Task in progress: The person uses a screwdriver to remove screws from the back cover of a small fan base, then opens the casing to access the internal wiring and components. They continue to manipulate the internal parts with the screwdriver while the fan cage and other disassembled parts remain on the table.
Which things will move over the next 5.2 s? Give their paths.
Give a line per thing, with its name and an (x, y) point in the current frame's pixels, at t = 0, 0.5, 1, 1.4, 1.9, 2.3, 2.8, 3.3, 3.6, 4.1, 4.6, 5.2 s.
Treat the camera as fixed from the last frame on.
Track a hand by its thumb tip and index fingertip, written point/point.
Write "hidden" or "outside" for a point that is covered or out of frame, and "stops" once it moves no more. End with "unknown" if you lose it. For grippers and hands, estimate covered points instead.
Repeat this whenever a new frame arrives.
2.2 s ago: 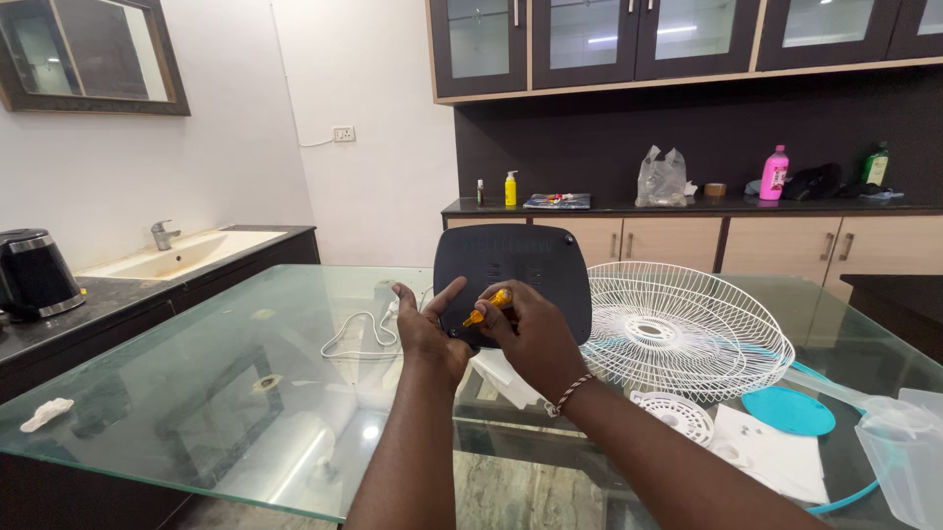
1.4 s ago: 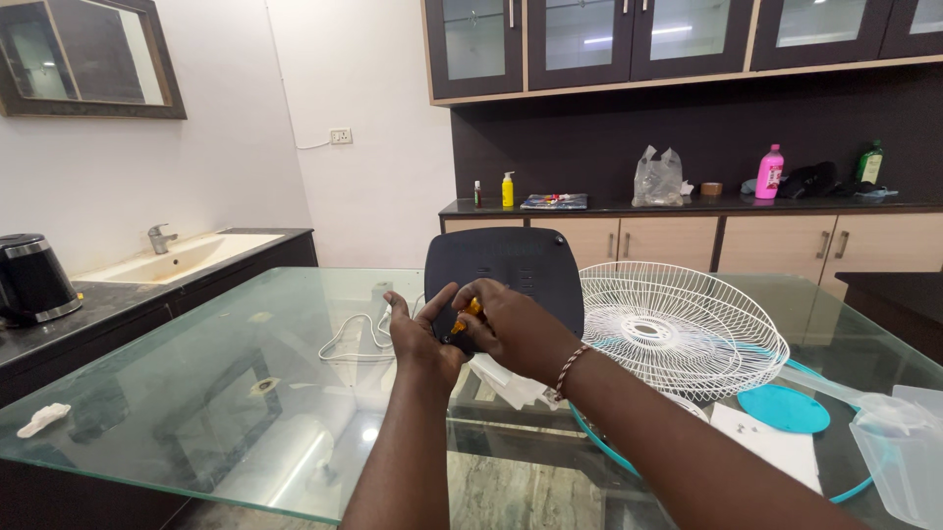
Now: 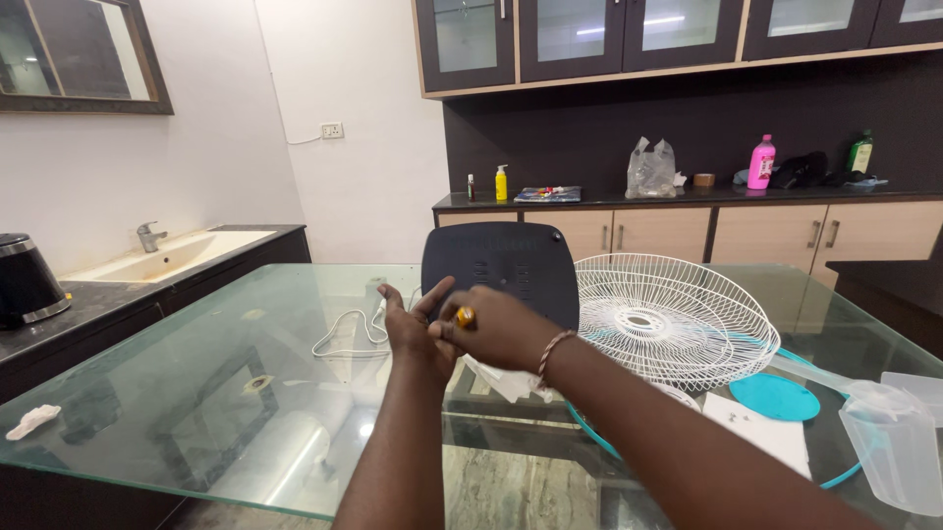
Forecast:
yellow-handled screwdriver: (464, 317) (486, 303) (480, 307) (485, 303) (478, 310) (481, 303) (484, 315) (485, 317) (490, 319) (487, 321) (484, 326) (481, 309)
left hand: (378, 291)/(451, 284) (384, 284)/(461, 278) (382, 288)/(458, 281) (390, 277)/(466, 276) stops
right hand: (437, 333)/(451, 326) (463, 323)/(471, 313) (452, 322)/(458, 318) (467, 298)/(480, 309) (470, 328)/(464, 314) (454, 316)/(469, 316) (481, 320)/(468, 306) (485, 325)/(484, 315) (475, 322)/(486, 312) (477, 329)/(484, 313) (481, 332)/(480, 324) (481, 314)/(493, 316)

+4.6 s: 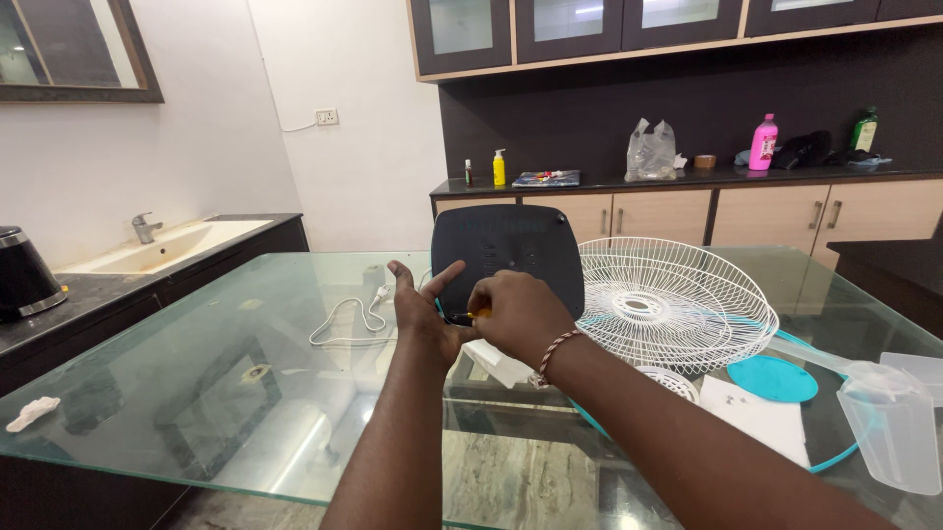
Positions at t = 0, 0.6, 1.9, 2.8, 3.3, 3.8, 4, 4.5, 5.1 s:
right hand: (477, 319)/(476, 311) (477, 301)/(489, 303) (493, 325)/(494, 317) (478, 322)/(482, 318) (468, 321)/(478, 315) (482, 321)/(472, 318) (485, 327)/(474, 320) (493, 340)/(490, 333) (495, 347)/(498, 326)

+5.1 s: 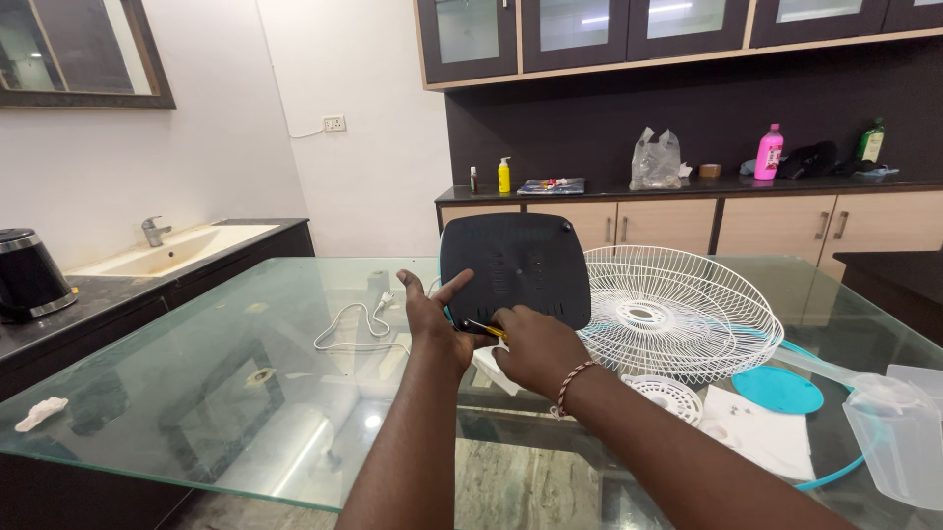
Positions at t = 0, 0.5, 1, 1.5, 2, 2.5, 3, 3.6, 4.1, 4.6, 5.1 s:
fan body with black and teal base: (516, 274) (516, 274) (515, 276) (512, 284) (513, 283) (506, 291) (508, 329) (500, 377) (504, 377) (487, 382) (480, 383)
yellow-handled screwdriver: (494, 331) (498, 323) (483, 322) (471, 326) (472, 321) (493, 351) (588, 375) (626, 411) (626, 406) (588, 413) (581, 423)
left hand: (396, 274)/(473, 270) (397, 279)/(472, 273) (396, 281)/(470, 277) (388, 285)/(468, 281) (391, 291)/(461, 281) (384, 315)/(449, 296) (399, 358)/(454, 339) (390, 423)/(451, 402) (394, 422)/(455, 401) (414, 419)/(441, 413) (449, 425)/(426, 410)
right hand: (499, 352)/(502, 331) (497, 344)/(507, 335) (461, 332)/(480, 329) (454, 333)/(469, 341) (458, 332)/(474, 344) (482, 356)/(487, 369) (576, 382)/(589, 396) (619, 425)/(630, 422) (615, 411)/(622, 409) (588, 429)/(584, 390) (580, 436)/(574, 390)

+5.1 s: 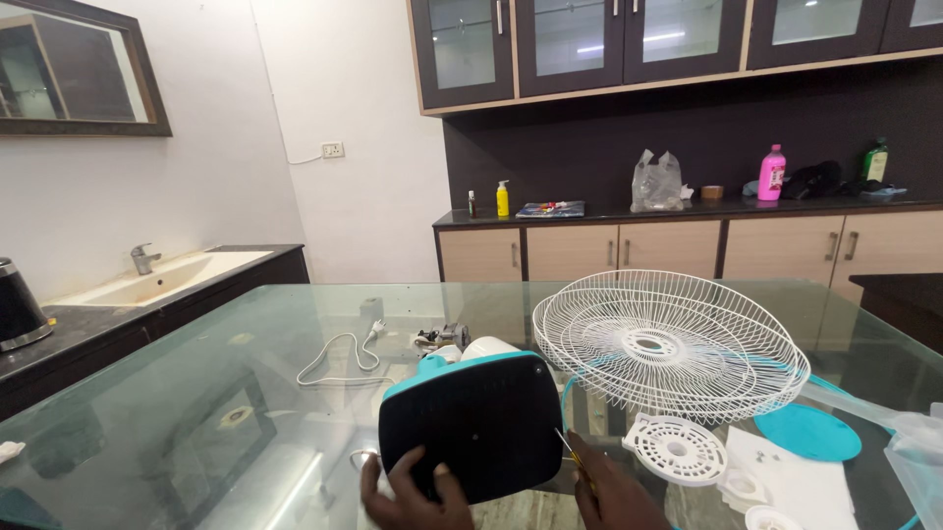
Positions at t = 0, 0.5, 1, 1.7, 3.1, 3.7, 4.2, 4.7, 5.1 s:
fan body with black and teal base: (471, 424) (472, 422) (472, 422) (449, 420) (430, 408) stops
yellow-handled screwdriver: (579, 465) (583, 462) (578, 451) (520, 386) (410, 388) (414, 383) (414, 384) (411, 370) (403, 355)
screw with black rubber foot: (539, 368) (539, 368) (539, 368) (539, 368) (374, 350) (382, 348) (384, 348) stops
left hand: (439, 471)/(414, 454) (544, 400)/(531, 346) (535, 391)/(507, 353) (479, 371)/(464, 346) (404, 352)/(399, 343) (406, 353)/(402, 342) (408, 353)/(402, 343) stops
right hand: (578, 479)/(571, 429) (583, 485)/(575, 437) (583, 482)/(580, 437) (494, 415)/(509, 347) (400, 395)/(402, 365) (404, 385)/(406, 360) (403, 387)/(406, 363) (402, 368)/(408, 390) (419, 402)/(415, 349)

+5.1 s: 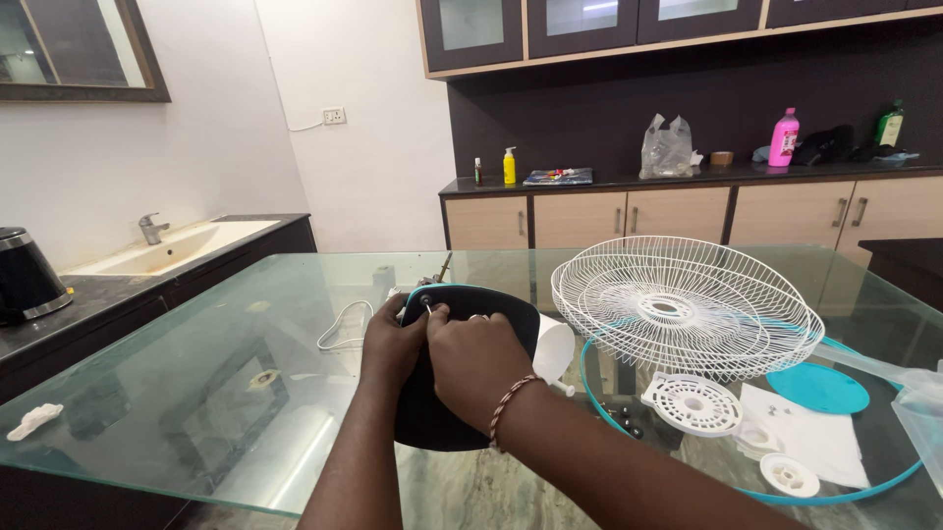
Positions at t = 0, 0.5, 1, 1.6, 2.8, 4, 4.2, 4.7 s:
yellow-handled screwdriver: (432, 312) (447, 328) (435, 310) (433, 309) (452, 318) (454, 328) (454, 330) (460, 324)
right hand: (450, 358)/(443, 307) (419, 316)/(416, 309) (443, 304)/(422, 331) (415, 345)/(418, 314) (441, 318)/(445, 303) (449, 337)/(443, 309) (449, 339)/(440, 315) (452, 316)/(462, 356)

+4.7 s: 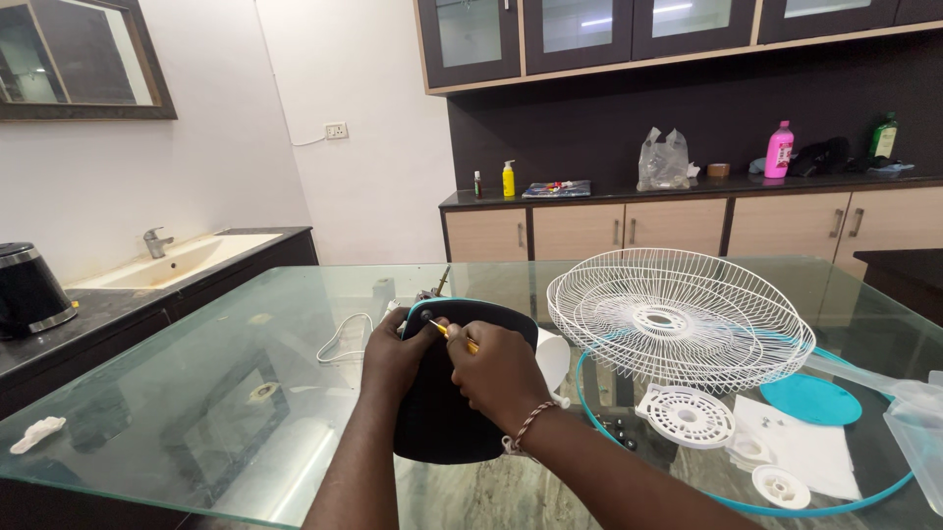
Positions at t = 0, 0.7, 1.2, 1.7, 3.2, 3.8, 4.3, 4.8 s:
yellow-handled screwdriver: (457, 339) (449, 343) (436, 339) (445, 351) (445, 365) (451, 359) (437, 337) (457, 311)
right hand: (449, 331)/(459, 370) (440, 344)/(458, 359) (434, 361)/(453, 355) (430, 350)/(441, 341) (428, 355)/(426, 353) (446, 338)/(441, 343) (439, 343)/(435, 331) (458, 319)/(453, 314)

